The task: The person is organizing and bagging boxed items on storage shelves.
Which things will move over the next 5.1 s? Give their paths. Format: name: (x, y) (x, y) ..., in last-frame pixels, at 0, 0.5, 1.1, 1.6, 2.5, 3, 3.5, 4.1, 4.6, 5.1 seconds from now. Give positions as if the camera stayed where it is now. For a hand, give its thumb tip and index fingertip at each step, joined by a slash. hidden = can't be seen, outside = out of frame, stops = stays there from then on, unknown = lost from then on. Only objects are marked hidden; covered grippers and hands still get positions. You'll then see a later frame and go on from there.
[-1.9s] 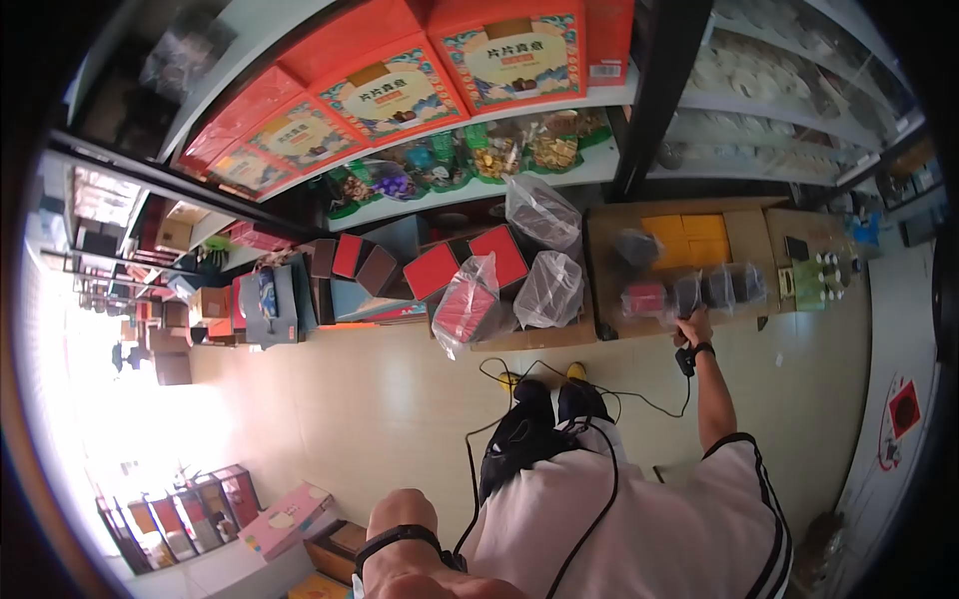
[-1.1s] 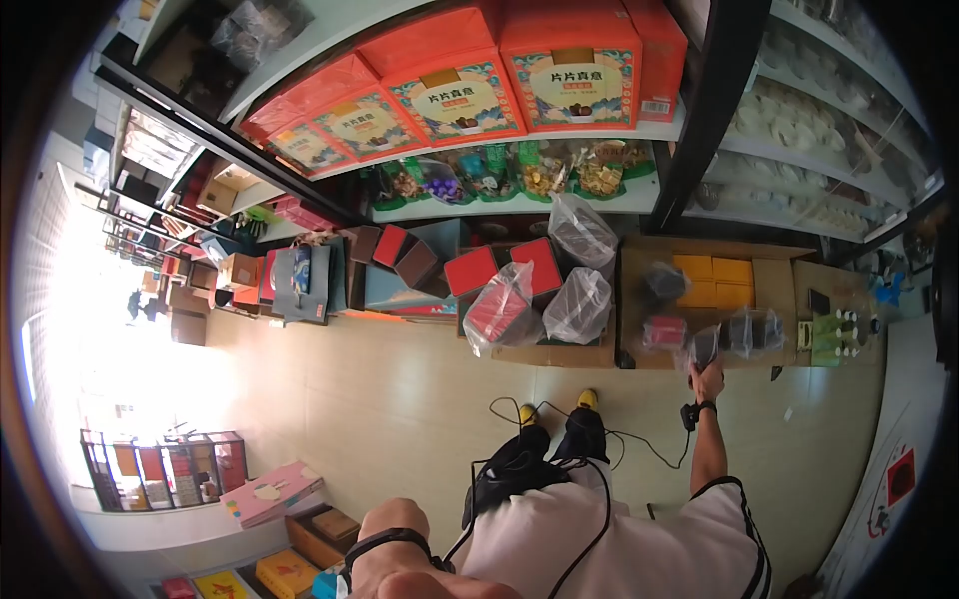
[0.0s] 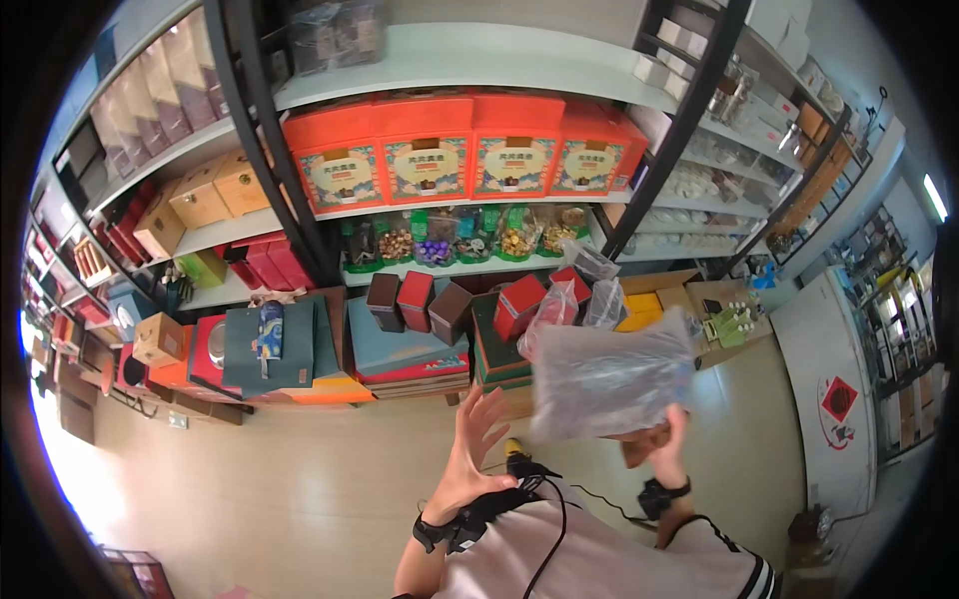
brown tin in clear plastic bag: (614, 380) (403, 369) (379, 296) (323, 279) (300, 249) (308, 226) (307, 229) (316, 227) (359, 228) (352, 232)
brown cloth: (643, 445) (475, 383) (381, 221) (269, 290) (329, 217) (346, 250) (285, 231) (368, 244) (369, 271) (384, 239)
left hand: (517, 483)/(480, 383) (408, 431)/(361, 389) (357, 321)/(336, 296) (303, 314)/(288, 283) (259, 267)/(289, 258) (259, 255)/(293, 242) (274, 262)/(284, 254) (264, 268)/(250, 258) (309, 278)/(297, 248) (303, 270)/(325, 256)
right hand: (659, 412)/(647, 397) (459, 344)/(447, 318) (352, 279)/(332, 236) (278, 325)/(249, 306) (311, 254)/(304, 213) (317, 289)/(307, 263) (286, 261)/(265, 218) (346, 243)/(368, 220) (345, 239)/(370, 227) (348, 239)/(385, 205)

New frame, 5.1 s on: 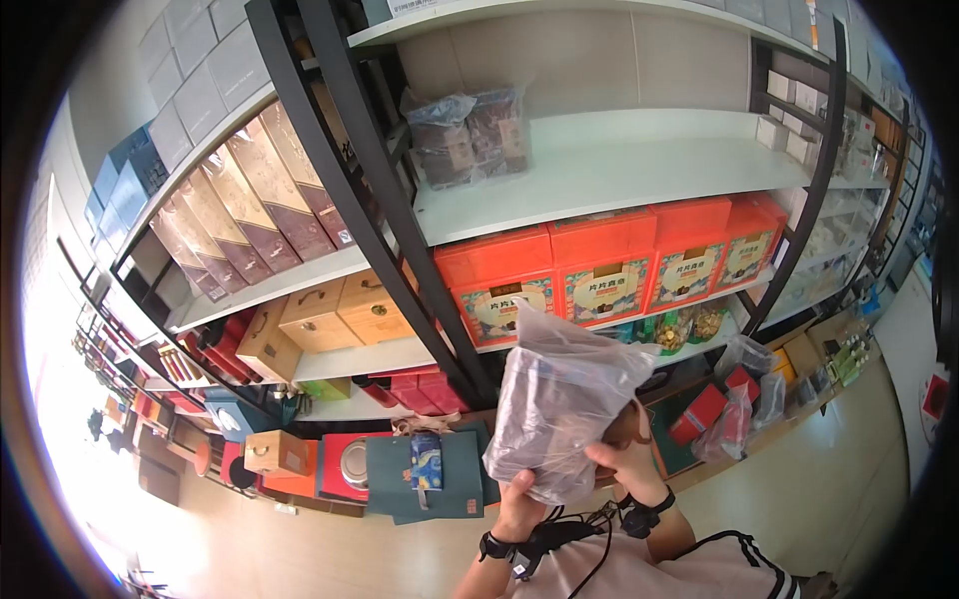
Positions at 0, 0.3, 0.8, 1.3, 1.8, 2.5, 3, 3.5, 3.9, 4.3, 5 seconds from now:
brown tin in clear plastic bag: (563, 409) (550, 410) (543, 389) (502, 389) (551, 349) (571, 118) (565, 122) (547, 120) stops
brown cloth: (625, 431) (624, 405) (558, 419) (556, 421) (616, 404) (611, 134) (604, 139) (626, 131) (904, 357) (832, 467) (817, 426)
left hand: (522, 468)/(526, 431) (524, 462)/(510, 422) (538, 457)/(509, 423) (477, 440)/(477, 413) (531, 431)/(494, 374) (476, 473)/(478, 449) (455, 490)/(456, 465) (476, 477)/(476, 454) (552, 465)/(558, 451) (629, 464)/(629, 460) (696, 457)/(683, 456)
right hand: (590, 442)/(607, 382) (620, 408)/(626, 346) (525, 475)/(494, 450) (557, 467)/(530, 440) (585, 355)/(587, 307) (576, 106)/(589, 103) (575, 110)/(586, 111) (596, 96)/(594, 95) unknown

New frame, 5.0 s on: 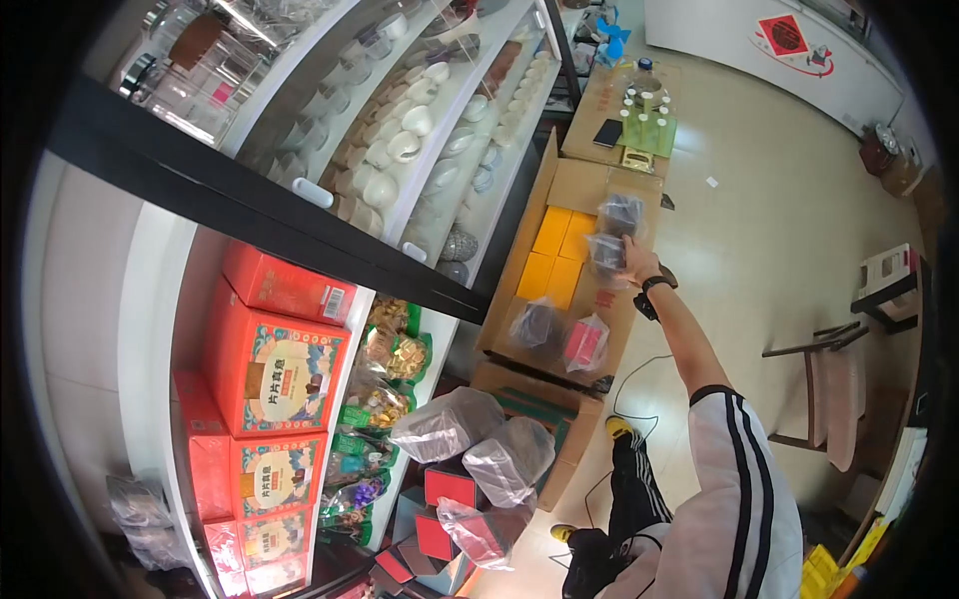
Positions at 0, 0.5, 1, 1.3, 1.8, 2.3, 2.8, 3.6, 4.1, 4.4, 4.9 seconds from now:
brown tin in clear plastic bag: (607, 255) (626, 274) (640, 552) outside outside outside outside outside outside outside outside
brown cloth: (667, 277) (651, 298) (699, 568) outside outside hidden hidden hidden outside hidden hidden
left hand: outside/(452, 597) outside outside outside outside outside outside outside outside outside outside
right hand: (616, 273)/(625, 235) (637, 277)/(656, 262) (695, 562)/(704, 497) outside outside unknown

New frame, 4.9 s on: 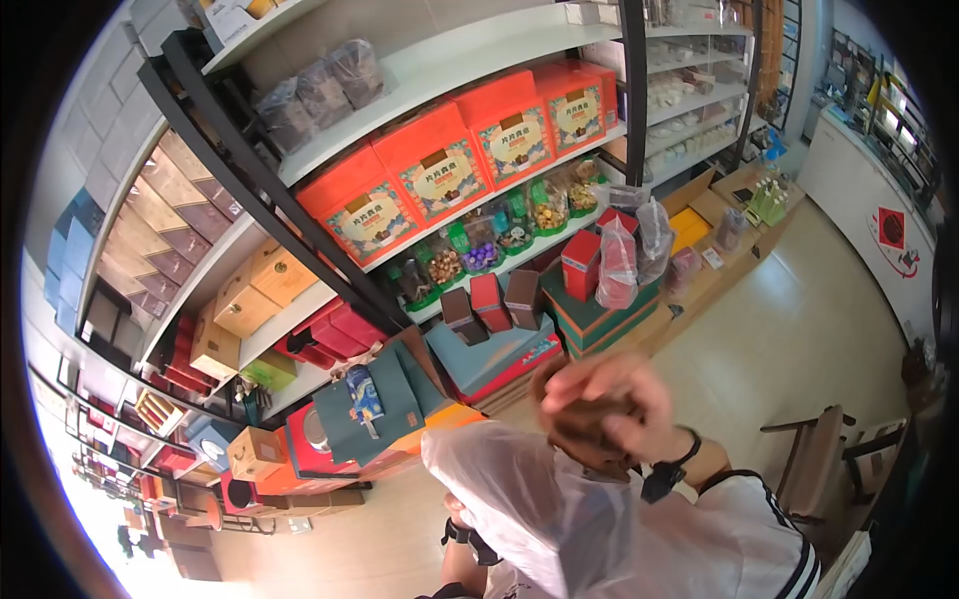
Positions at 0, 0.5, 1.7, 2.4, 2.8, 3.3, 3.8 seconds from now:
brown tin in clear plastic bag: (532, 502) (494, 476) (587, 409) (566, 420) (521, 430) (429, 365) (441, 265)
brown cloth: (584, 424) (597, 452) hidden (564, 352) (522, 377) (537, 414) (505, 319)
left hand: (466, 467)/(492, 427) (468, 469)/(482, 427) (477, 464)/(476, 370) (552, 437)/(511, 393) (519, 436)/(489, 399) (394, 377)/(417, 346) (445, 298)/(450, 270)
right hand: (613, 425)/(594, 411) (579, 454)/(551, 419) (594, 440)/(584, 390) (570, 403)/(537, 357) (522, 453)/(481, 429) (522, 418)/(510, 375) (488, 250)/(485, 222)

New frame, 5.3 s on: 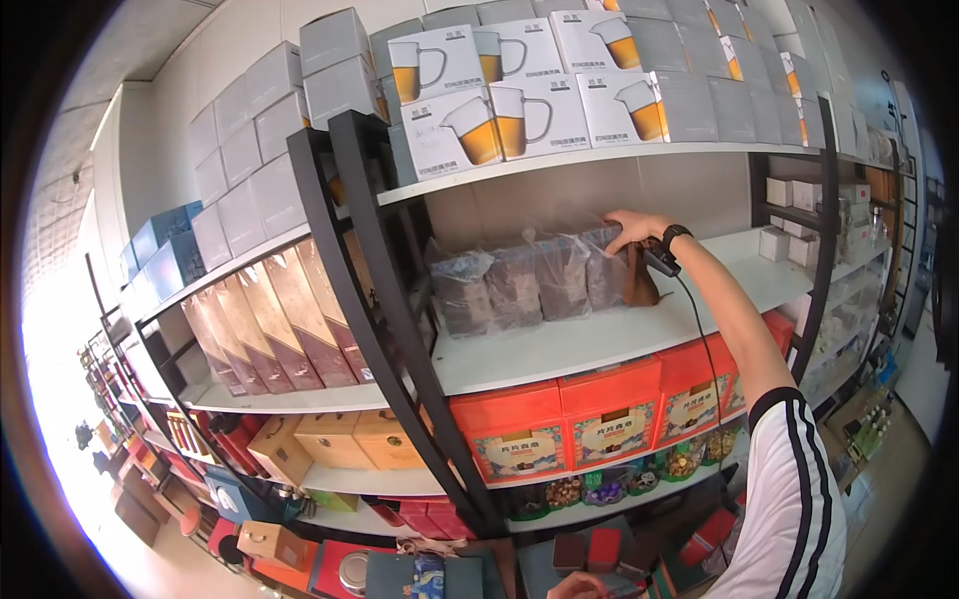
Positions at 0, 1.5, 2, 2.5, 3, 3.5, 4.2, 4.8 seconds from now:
brown tin in clear plastic bag: (835, 474) (835, 474) (818, 504) (786, 551) outside outside outside outside
brown cloth: (640, 279) (857, 516) (844, 542) (818, 583) outside outside outside outside
left hand: (595, 590)/(597, 585) (724, 512)/(721, 516) unknown
right hand: (610, 251)/(607, 218) (850, 491)/(862, 477) unknown

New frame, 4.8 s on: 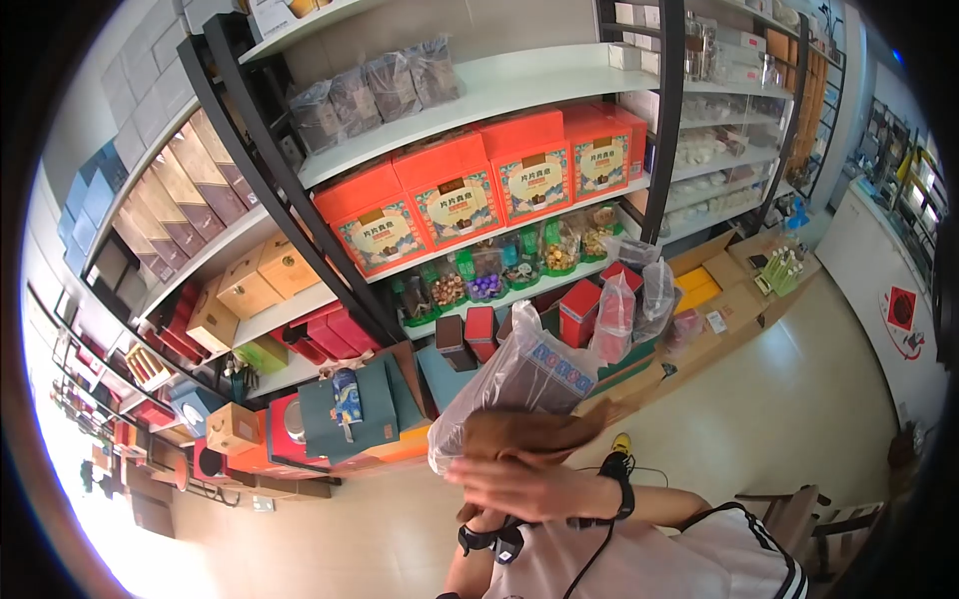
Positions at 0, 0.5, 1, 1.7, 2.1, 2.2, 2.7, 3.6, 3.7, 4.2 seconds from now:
brown tin in clear plastic bag: (512, 392) (496, 392) (525, 391) (518, 436) (547, 471) (552, 464) (567, 478) (533, 435) (535, 444) (545, 435)
brown cloth: (527, 436) (597, 378) (584, 421) (572, 435) (623, 448) (629, 435) (612, 414) (653, 459) (632, 455) (640, 398)
left hand: (478, 451)/(485, 423) (453, 440)/(497, 423) (470, 443)/(514, 424) (470, 441)/(514, 421) (485, 450)/(508, 421) (496, 450)/(504, 422) (484, 460)/(518, 437) (473, 450)/(496, 423) (479, 457)/(499, 431) (497, 460)/(475, 415)
right hand: (491, 486)/(467, 475) (544, 439)/(530, 421) (542, 472)/(528, 467) (581, 427)/(565, 436) (635, 426)/(633, 409) (594, 421)/(592, 400) (627, 406)/(605, 383) (686, 403)/(689, 397) (662, 393)/(664, 385) (594, 472)/(609, 382)

